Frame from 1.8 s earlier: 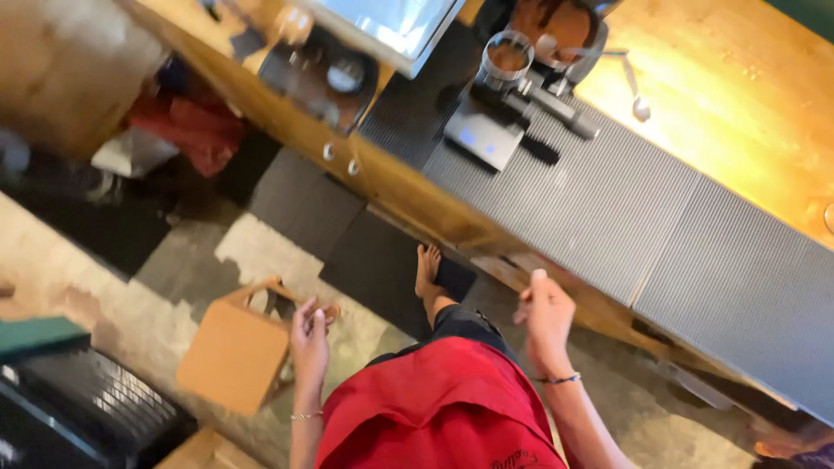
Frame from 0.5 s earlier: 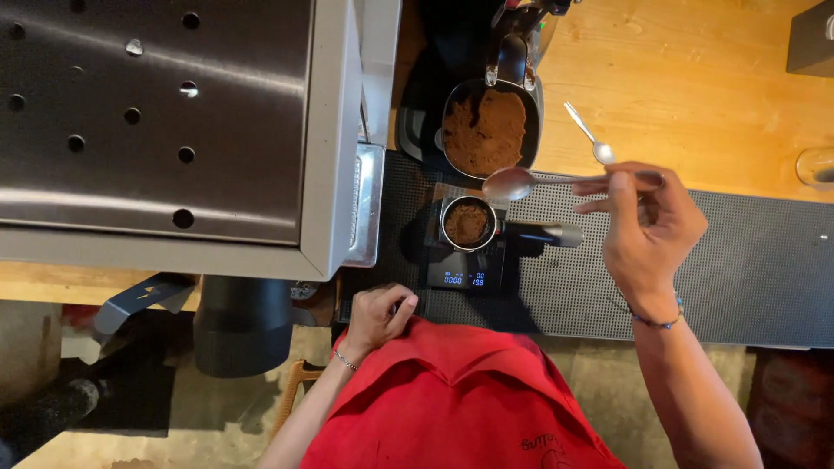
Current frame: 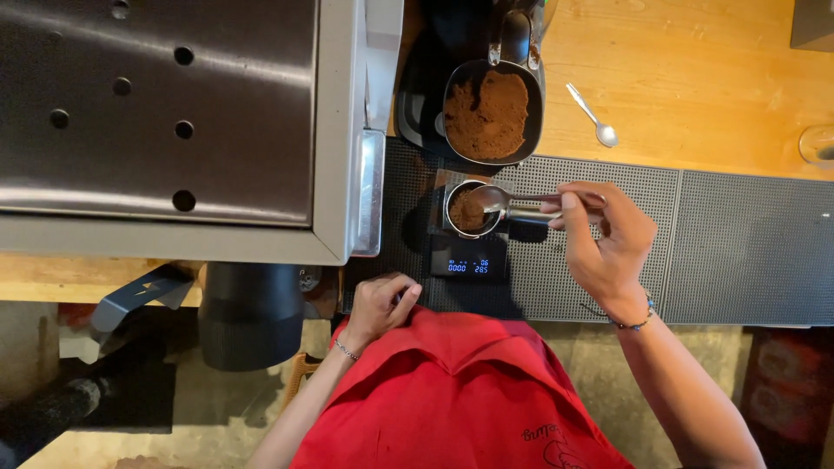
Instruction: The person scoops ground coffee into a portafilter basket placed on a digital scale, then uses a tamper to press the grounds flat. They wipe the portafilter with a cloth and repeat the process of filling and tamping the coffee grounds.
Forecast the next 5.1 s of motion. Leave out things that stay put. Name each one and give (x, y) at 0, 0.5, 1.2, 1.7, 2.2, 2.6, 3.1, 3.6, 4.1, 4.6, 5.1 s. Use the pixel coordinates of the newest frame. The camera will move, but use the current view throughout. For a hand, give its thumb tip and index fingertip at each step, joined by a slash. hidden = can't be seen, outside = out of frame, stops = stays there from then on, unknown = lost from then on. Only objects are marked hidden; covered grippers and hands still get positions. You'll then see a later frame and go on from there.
long metal spoon: (534, 198) (596, 156) (549, 128) (590, 136) (525, 183) (553, 168) (542, 130) (526, 131) stops
black-handled portafilter: (506, 214) (506, 214) (506, 214) (506, 214) (506, 214) (506, 214) (506, 214) (505, 216) (451, 310) (306, 354) (310, 345)
black dosing ring with silver rim: (473, 208) (473, 208) (473, 208) (473, 208) (473, 208) (473, 208) (473, 208) (473, 211) (416, 285) (294, 330) (306, 320)
left hand: (417, 287)/(411, 293) (416, 285)/(409, 292) (415, 283)/(413, 292) (416, 282)/(413, 294) (415, 281)/(411, 293) (413, 280)/(410, 293) (416, 282)/(412, 293) (405, 362)/(393, 381) (333, 384)/(341, 394) (245, 394)/(256, 388) (317, 390)/(335, 361)
right hand: (568, 194)/(559, 190) (663, 143)/(646, 144) (581, 120)/(572, 112) (643, 128)/(629, 121) (561, 175)/(551, 174) (605, 148)/(590, 147) (584, 132)/(599, 122) (514, 235)/(532, 237) (457, 314)/(468, 320) (308, 357)/(324, 360) (305, 343)/(320, 339)

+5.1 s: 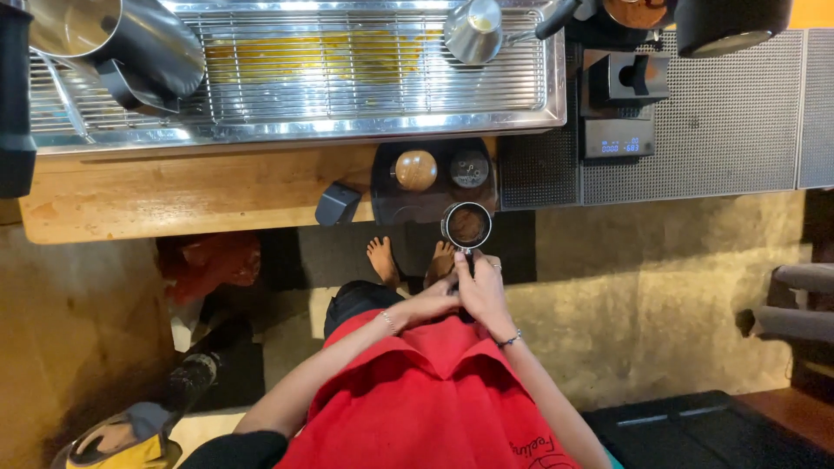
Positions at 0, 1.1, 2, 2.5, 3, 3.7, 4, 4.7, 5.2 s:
black dosing ring with silver rim: (468, 225) (537, 173) stops
round black coffee distributor: (469, 169) (469, 169) (463, 226) (464, 225) (466, 224) (466, 184) (467, 167) stops
wooden-handled tamper: (416, 171) (416, 171) (416, 171) (416, 171) (416, 171) (418, 178) (436, 193) (451, 194) (452, 216)
left hand: (479, 296)/(479, 275) (482, 277)/(479, 294) (480, 281)/(476, 298) (476, 280)/(472, 296) stops
right hand: (458, 254)/(464, 255) (460, 199)/(477, 149) (490, 241)/(450, 224) (493, 238)/(444, 234) (458, 250)/(462, 201) (406, 188)/(414, 162) (424, 201)/(437, 188) (461, 191)/(471, 185) (447, 241)/(448, 240)

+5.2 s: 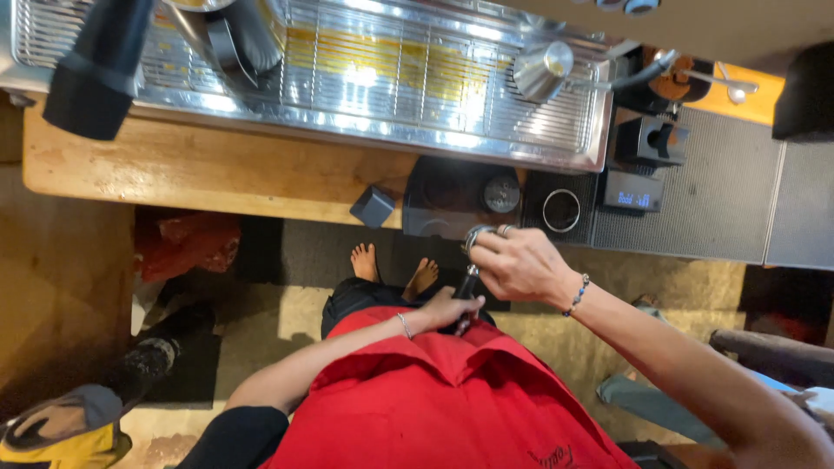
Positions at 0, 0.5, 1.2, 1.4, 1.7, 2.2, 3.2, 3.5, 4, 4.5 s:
black-handled portafilter: (473, 268) (476, 275) (476, 269) (480, 272) (479, 294) (484, 175) hidden hidden hidden (457, 85)
wooden-handled tamper: (493, 242) (494, 239) (458, 193) stops
large steel pitcher: (237, 39) (237, 39) (237, 39) (237, 39) (237, 39) (237, 39) (237, 39) (237, 39) (237, 39) (388, 63)
left hand: (483, 302)/(475, 318) (489, 309)/(481, 325) (490, 312)/(483, 302) (491, 329)/(474, 288) (507, 318)/(477, 249) (517, 403)/(499, 396) outside outside outside (375, 314)/(403, 259)
right hand: (480, 265)/(482, 264) (489, 245)/(503, 250) (494, 254)/(514, 254) (457, 284)/(468, 287) (463, 334)/(462, 332) (436, 211)/(451, 208) (378, 57)/(400, 45) (281, 82)/(302, 53) (256, 79)/(260, 101) (423, 111)/(418, 110)

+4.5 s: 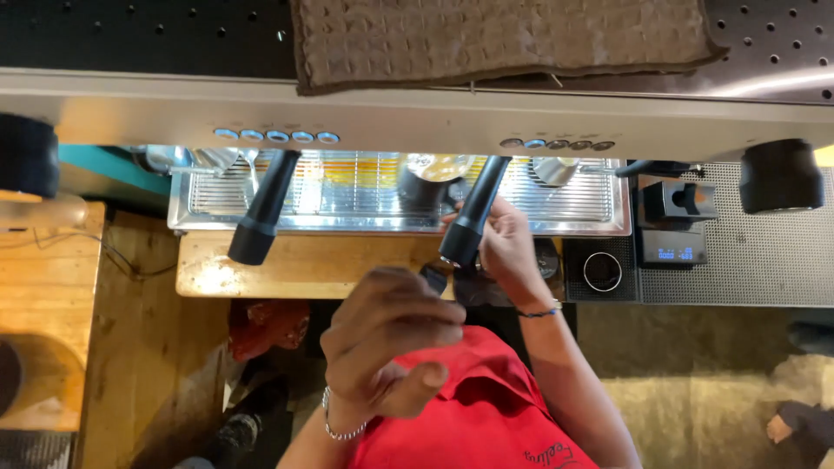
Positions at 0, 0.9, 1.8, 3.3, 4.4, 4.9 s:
black-handled portafilter: (271, 195) (271, 195) (135, 382) outside outside outside
large steel pitcher: (431, 181) (495, 163) stops
left hand: (441, 369)/(455, 334) (316, 424)/(343, 406) outside outside outside outside
right hand: (461, 209)/(457, 207) (331, 314)/(328, 264) (179, 385)/(190, 387) outside outside outside

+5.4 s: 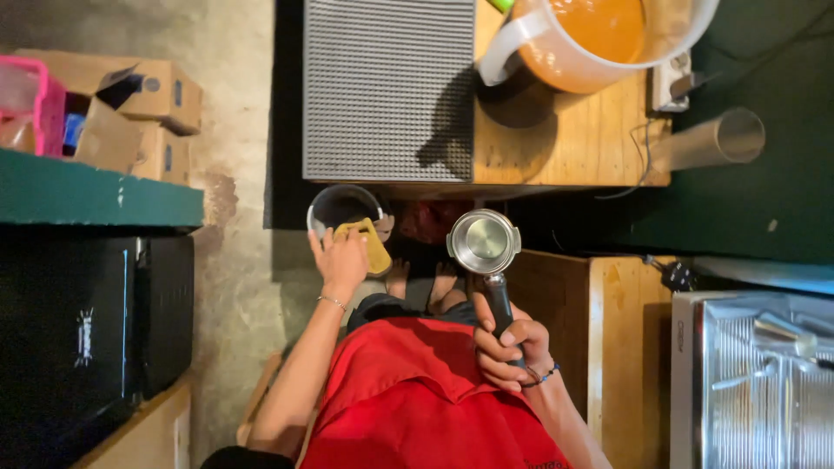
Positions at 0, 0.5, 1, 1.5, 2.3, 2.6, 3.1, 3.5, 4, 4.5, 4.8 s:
black-handled portafilter: (494, 283) (573, 378) outside outside outside outside outside outside stops
left hand: (363, 236)/(355, 226) (530, 346)/(590, 347) outside outside outside outside outside outside outside outside outside
right hand: (506, 341)/(491, 319) (518, 412)/(528, 402) outside outside outside outside outside outside outside outside outside

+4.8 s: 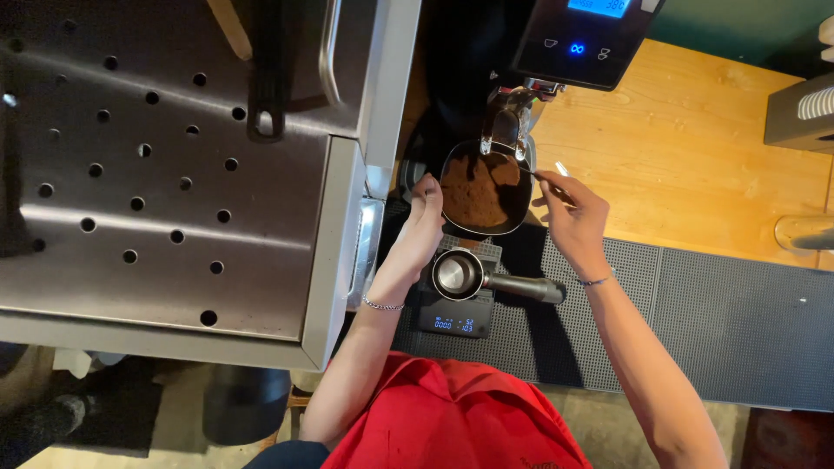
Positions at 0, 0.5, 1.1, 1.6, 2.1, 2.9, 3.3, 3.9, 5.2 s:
long metal spoon: (532, 173) (536, 198) (543, 196) (531, 252) (497, 286) (527, 207) (553, 225) (536, 266) (534, 195)
right hand: (543, 186)/(536, 176) (549, 201)/(540, 195) (569, 194)/(561, 190) (560, 245)/(551, 238) (522, 306)/(506, 305) (557, 207)/(549, 201) (586, 224)/(579, 217) (573, 277)/(566, 270) (563, 191)/(555, 187)

